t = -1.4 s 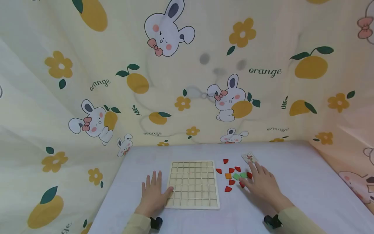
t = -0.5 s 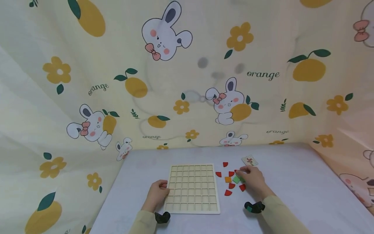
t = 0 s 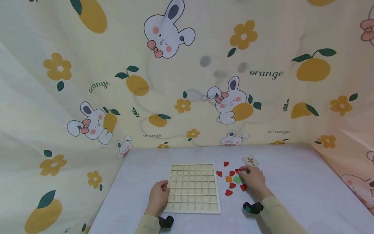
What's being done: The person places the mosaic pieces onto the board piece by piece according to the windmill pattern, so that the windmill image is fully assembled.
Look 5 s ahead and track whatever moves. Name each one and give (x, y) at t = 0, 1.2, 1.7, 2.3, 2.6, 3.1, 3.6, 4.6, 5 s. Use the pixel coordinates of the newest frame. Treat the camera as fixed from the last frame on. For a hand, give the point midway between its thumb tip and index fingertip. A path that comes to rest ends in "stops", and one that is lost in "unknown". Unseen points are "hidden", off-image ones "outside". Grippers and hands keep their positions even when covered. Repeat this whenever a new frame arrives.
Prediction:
red quarter-circle mosaic piece: (237, 171) (242, 166) (214, 168) (194, 171) stops
right hand: (242, 172) (246, 163) (218, 165) (198, 169) (197, 169) (196, 170) (195, 171) (224, 169) (239, 178)

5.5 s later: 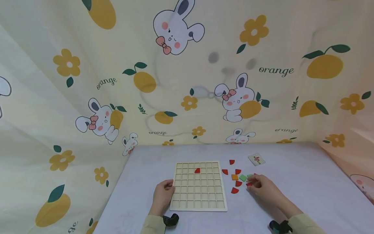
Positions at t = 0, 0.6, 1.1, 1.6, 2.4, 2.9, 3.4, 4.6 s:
red quarter-circle mosaic piece: (249, 185) (249, 185) (250, 185) (251, 185) (250, 187) (226, 175) (202, 173) (197, 174)
right hand: (250, 184) (251, 185) (251, 186) (252, 187) (254, 186) (230, 175) (207, 173) (201, 176)

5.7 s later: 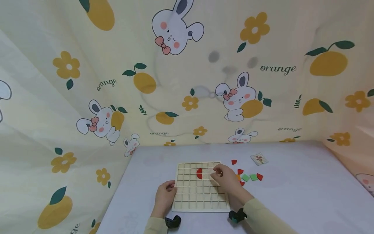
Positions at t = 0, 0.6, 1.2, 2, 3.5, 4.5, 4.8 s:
red quarter-circle mosaic piece: (243, 183) (243, 183) (243, 183) (241, 183) (239, 185) (232, 173) (217, 170)
right hand: (215, 172) (233, 175) (242, 179) (242, 183) (242, 186) (234, 173) (219, 169)

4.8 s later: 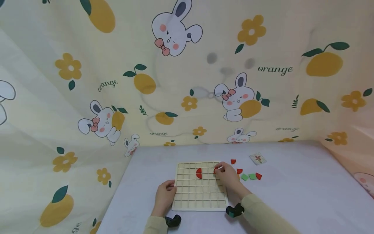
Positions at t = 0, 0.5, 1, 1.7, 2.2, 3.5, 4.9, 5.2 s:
red quarter-circle mosaic piece: (216, 170) (204, 172) (204, 173) (205, 174) stops
right hand: (218, 168) (206, 172) (207, 174) (207, 174) (207, 176) (234, 178) (238, 191) (237, 191)

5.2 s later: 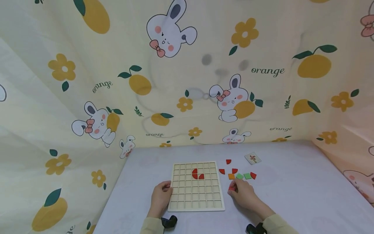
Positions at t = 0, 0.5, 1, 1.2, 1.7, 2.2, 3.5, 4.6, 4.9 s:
red quarter-circle mosaic piece: (231, 189) (231, 189) (228, 188) (223, 180) (207, 173) (206, 174) stops
right hand: (232, 191) (231, 191) (230, 187) (226, 180) (209, 174) (209, 172) (208, 176) (212, 178) (213, 178)

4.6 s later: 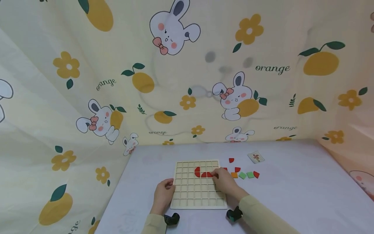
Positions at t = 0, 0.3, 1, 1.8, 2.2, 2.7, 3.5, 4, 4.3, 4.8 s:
red quarter-circle mosaic piece: (257, 174) (257, 174) (256, 174) (256, 173) (255, 174) (257, 173) (252, 169) (220, 169) (202, 174) (192, 178)
right hand: (215, 177) (216, 176) (250, 167) (260, 175) (260, 175) (262, 175) (256, 170) (224, 169) (207, 175) (195, 178)

